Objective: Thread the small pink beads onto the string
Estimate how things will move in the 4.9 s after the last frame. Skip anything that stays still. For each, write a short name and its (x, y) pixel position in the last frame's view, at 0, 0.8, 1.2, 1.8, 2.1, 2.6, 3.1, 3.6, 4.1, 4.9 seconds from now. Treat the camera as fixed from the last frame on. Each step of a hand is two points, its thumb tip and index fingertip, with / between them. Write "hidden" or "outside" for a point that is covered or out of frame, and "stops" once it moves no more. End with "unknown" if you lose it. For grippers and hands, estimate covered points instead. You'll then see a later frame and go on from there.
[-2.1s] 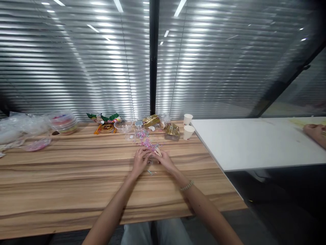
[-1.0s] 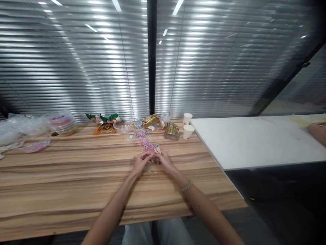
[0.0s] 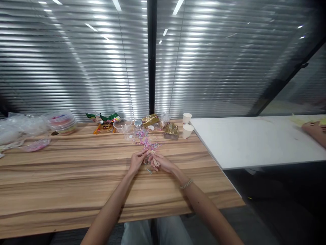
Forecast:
left hand: (149, 154)/(149, 150) (150, 154)/(150, 150) (151, 157)/(151, 153) (151, 155)/(152, 156) (151, 155)/(153, 157) (150, 158)/(151, 152) (152, 162)/(152, 157) (151, 158)/(152, 158) (153, 159)/(153, 160) (148, 151)/(147, 156)
right hand: (153, 154)/(149, 162) (152, 154)/(150, 160) (151, 156)/(148, 160) (154, 153)/(151, 158) (153, 153)/(151, 158) (151, 156)/(153, 162) (151, 160)/(153, 166) (154, 153)/(154, 160) (156, 150)/(157, 155) (151, 159)/(149, 162)

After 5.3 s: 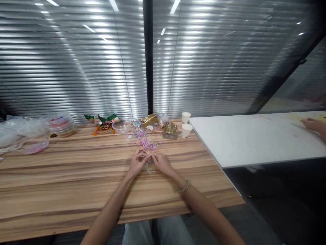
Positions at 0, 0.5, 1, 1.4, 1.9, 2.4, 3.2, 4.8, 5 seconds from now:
cream fabric strip: (148, 154) (150, 152) (148, 157) (150, 157) (149, 154) (148, 154) (154, 154) (158, 150) (156, 153)
left hand: (150, 157)/(150, 158) (149, 154)/(149, 157) (148, 155)/(147, 158) (149, 156)/(152, 157) (148, 158)/(151, 156) (146, 153)/(147, 149) (148, 153)/(149, 158) (145, 154)/(144, 155) (147, 155)/(147, 155)
right hand: (151, 156)/(148, 157) (152, 151)/(150, 157) (151, 159)/(149, 161) (151, 158)/(151, 159) (152, 154)/(149, 157) (149, 155)/(147, 160) (151, 154)/(151, 154) (152, 153)/(153, 152) (149, 157)/(151, 155)

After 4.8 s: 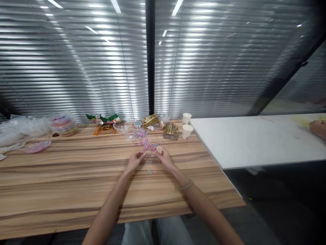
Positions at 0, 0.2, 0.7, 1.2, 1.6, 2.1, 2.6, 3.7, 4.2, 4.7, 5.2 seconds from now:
cream fabric strip: (159, 150) (157, 153) (157, 155) (157, 152) (157, 152) (157, 153) (155, 150) (149, 158) (150, 155) (153, 150) (153, 150)
left hand: (146, 154)/(145, 155) (148, 155)/(148, 155) (150, 156)/(149, 155) (149, 155)/(149, 153) (150, 155)/(152, 153) (150, 158)/(153, 155) (144, 151)/(145, 147) (151, 162)/(151, 155) (151, 160)/(152, 160) (152, 158)/(152, 161) (150, 156)/(150, 161)
right hand: (153, 153)/(154, 152) (150, 157)/(152, 154) (150, 157)/(150, 156) (151, 156)/(154, 155) stops

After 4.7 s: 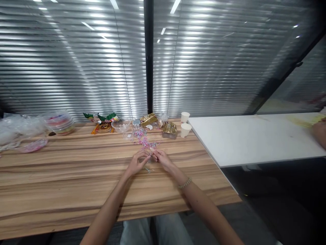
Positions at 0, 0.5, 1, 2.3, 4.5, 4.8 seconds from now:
cream fabric strip: (152, 150) (152, 150) (147, 157) (148, 159) (9, 160) (9, 160)
left hand: (150, 158)/(151, 160) (149, 156)/(148, 161) (146, 152)/(146, 156) (148, 155)/(147, 159) (111, 152)/(109, 150) (158, 171)/(160, 157)
right hand: (153, 150)/(156, 157) (154, 149)/(155, 157) (149, 160)/(146, 161) (150, 160)/(146, 161) (220, 143)/(217, 143) (218, 141)/(219, 138)

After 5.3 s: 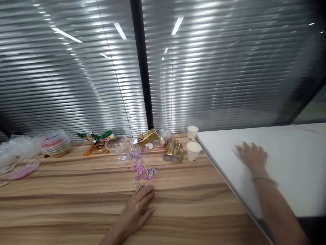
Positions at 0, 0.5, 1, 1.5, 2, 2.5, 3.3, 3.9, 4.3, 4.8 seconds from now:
yellow fabric strip: (228, 159) (195, 171) (150, 188) (127, 198) (137, 193) (135, 196) (130, 188) (128, 189) (130, 192) (131, 196)
left hand: (151, 210)/(156, 195) (149, 201)/(153, 188) (148, 202)/(154, 197) (123, 184)/(129, 182) (136, 189)/(139, 187) (139, 193)/(141, 188) (136, 191)/(137, 186) (134, 188)/(135, 188) (131, 186)/(134, 181) (134, 188)/(134, 187)
right hand: (238, 147)/(243, 142) (245, 163)/(238, 160) (161, 190)/(162, 184) (134, 196)/(136, 188) (142, 184)/(146, 179) (140, 187)/(144, 182) (136, 191)/(134, 181) (137, 195)/(131, 180) (140, 196)/(131, 183) (139, 197)/(132, 190)

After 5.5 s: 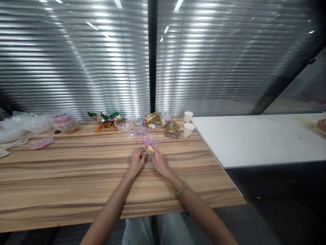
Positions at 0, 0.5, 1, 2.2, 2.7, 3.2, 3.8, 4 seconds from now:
right hand: (152, 152)/(149, 150) (155, 149)/(152, 148) (154, 150)/(150, 143) (151, 152)/(147, 150) (150, 152)/(146, 150) (150, 152)/(147, 151) (152, 152)/(149, 152) (152, 151)/(150, 151)

